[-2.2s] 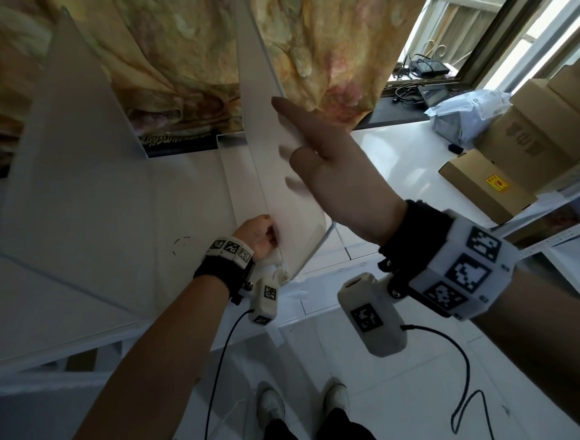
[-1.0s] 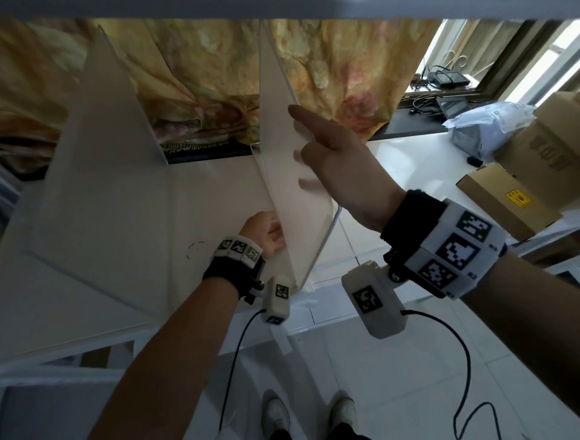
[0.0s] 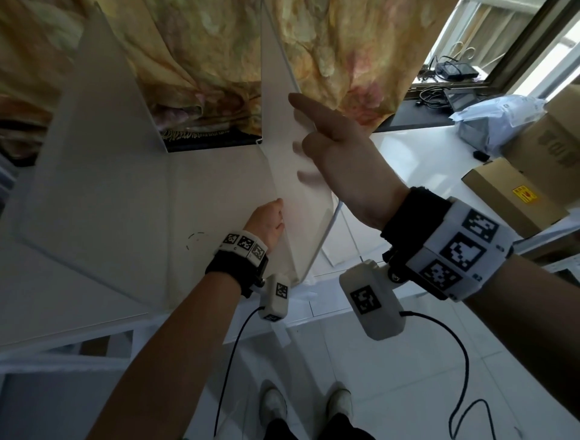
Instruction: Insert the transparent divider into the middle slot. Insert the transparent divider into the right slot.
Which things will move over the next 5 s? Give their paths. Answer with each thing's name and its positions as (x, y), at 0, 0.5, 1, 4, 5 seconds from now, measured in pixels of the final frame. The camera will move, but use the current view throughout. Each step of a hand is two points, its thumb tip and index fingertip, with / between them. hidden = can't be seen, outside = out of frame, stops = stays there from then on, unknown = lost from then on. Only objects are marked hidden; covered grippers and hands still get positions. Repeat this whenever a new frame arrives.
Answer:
translucent plastic divider panel: (293, 163) (297, 160) (293, 166) (298, 181) (298, 181)
translucent plastic divider panel: (300, 201) (300, 201) (300, 201) (300, 201) (357, 190)
left hand: (282, 207)/(286, 205) (284, 182)/(294, 190) (265, 162)/(268, 179) (268, 202)/(270, 207) (361, 256)/(370, 256)
right hand: (310, 141)/(293, 99) (309, 131)/(294, 90) (305, 121)/(295, 88) (338, 198)/(321, 196) (417, 222)/(402, 224)

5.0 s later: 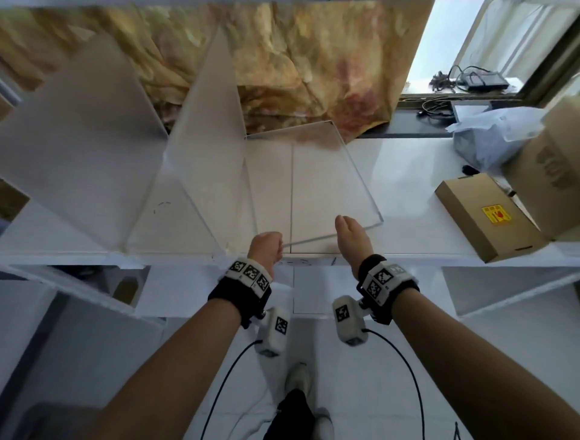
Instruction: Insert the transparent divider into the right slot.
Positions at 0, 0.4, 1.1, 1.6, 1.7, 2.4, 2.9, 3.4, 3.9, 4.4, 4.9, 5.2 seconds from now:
small white plastic slot clip: (364, 256) (364, 256) (365, 255) (364, 259) (362, 259) (348, 259) (348, 260) (347, 259) (347, 259) (344, 260) stops
left hand: (282, 241)/(285, 241) (318, 232)/(325, 234) (335, 260)/(343, 268) (329, 253)/(368, 256) (328, 251)/(367, 255) (322, 250)/(353, 255) (320, 238)/(355, 248) (314, 237)/(344, 250) (312, 239)/(349, 249) (320, 237)/(340, 251) (328, 238)/(335, 256) (327, 238)/(337, 257)
right hand: (339, 218)/(336, 221) (371, 230)/(364, 229) (370, 260)/(372, 252) (372, 258)/(377, 257) (370, 258)/(374, 256) (356, 258)/(357, 254) (355, 259)/(359, 257) (355, 259)/(358, 255) (355, 258)/(357, 254) (351, 258)/(355, 255) stops

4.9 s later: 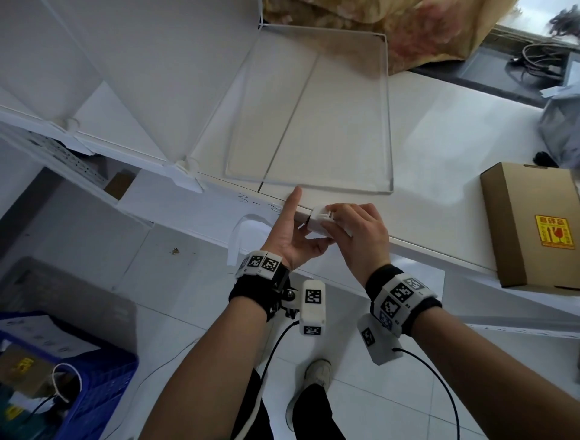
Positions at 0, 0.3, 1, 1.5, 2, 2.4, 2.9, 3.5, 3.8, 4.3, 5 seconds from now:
translucent plastic divider panel: (317, 107) (317, 107) (316, 107) (315, 110) (311, 103) (320, 58) outside (405, 28) (412, 49) (418, 47) (409, 32)
left hand: (310, 189)/(313, 214) (309, 189)/(315, 216) (257, 163)/(273, 182) (227, 135)/(218, 128) (227, 130)/(228, 126) (248, 22)/(243, 8) outside (337, 64)/(338, 91) (336, 142)/(326, 161) (344, 159)/(352, 175) (340, 162)/(351, 173)
right hand: (326, 219)/(332, 220) (325, 219)/(331, 219) (372, 159)/(370, 160) (368, 160)/(390, 152) (374, 162)/(387, 156) (329, 173)/(349, 144) (330, 55)/(367, 3) outside outside outside outside

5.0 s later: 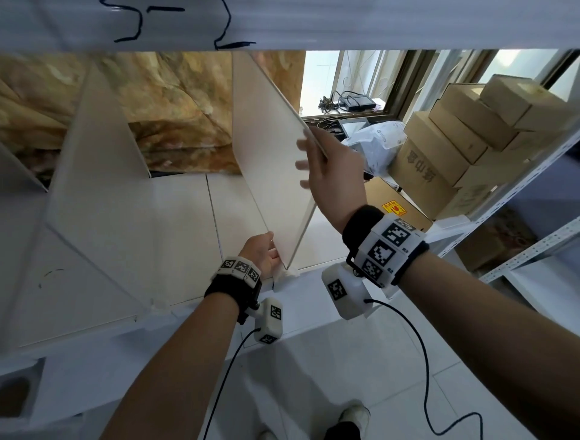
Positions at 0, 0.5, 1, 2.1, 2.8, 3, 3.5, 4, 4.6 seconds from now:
translucent plastic divider panel: (272, 156) (276, 156) (276, 157) (273, 159) (273, 161) (274, 166) (279, 164) (275, 166) (276, 174)
left hand: (274, 235)/(282, 238) (282, 247)/(291, 241) (282, 257)/(284, 238) (279, 223)/(288, 231) (271, 177)/(263, 181) (275, 119)/(269, 129) (305, 121)/(287, 106) (290, 125)/(265, 109) (279, 102)/(272, 121)
right hand: (311, 140)/(304, 131) (309, 146)/(300, 133) (307, 148)/(301, 130) (299, 157)/(288, 148) (294, 151)/(283, 144) (296, 147)/(285, 140) (302, 148)/(290, 141) (291, 154)/(280, 148) (291, 155)/(278, 146)

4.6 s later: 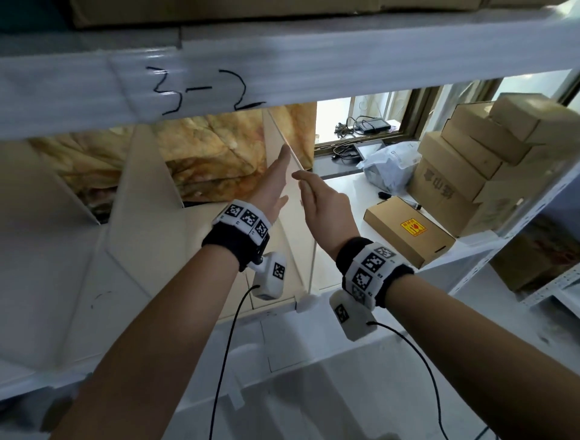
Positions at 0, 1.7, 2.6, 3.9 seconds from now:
translucent plastic divider panel: (292, 200) (302, 192) (301, 195) (298, 209)
right hand: (303, 183)/(292, 176) (314, 190)/(303, 188) (316, 189)/(296, 197) (300, 254)/(315, 237)

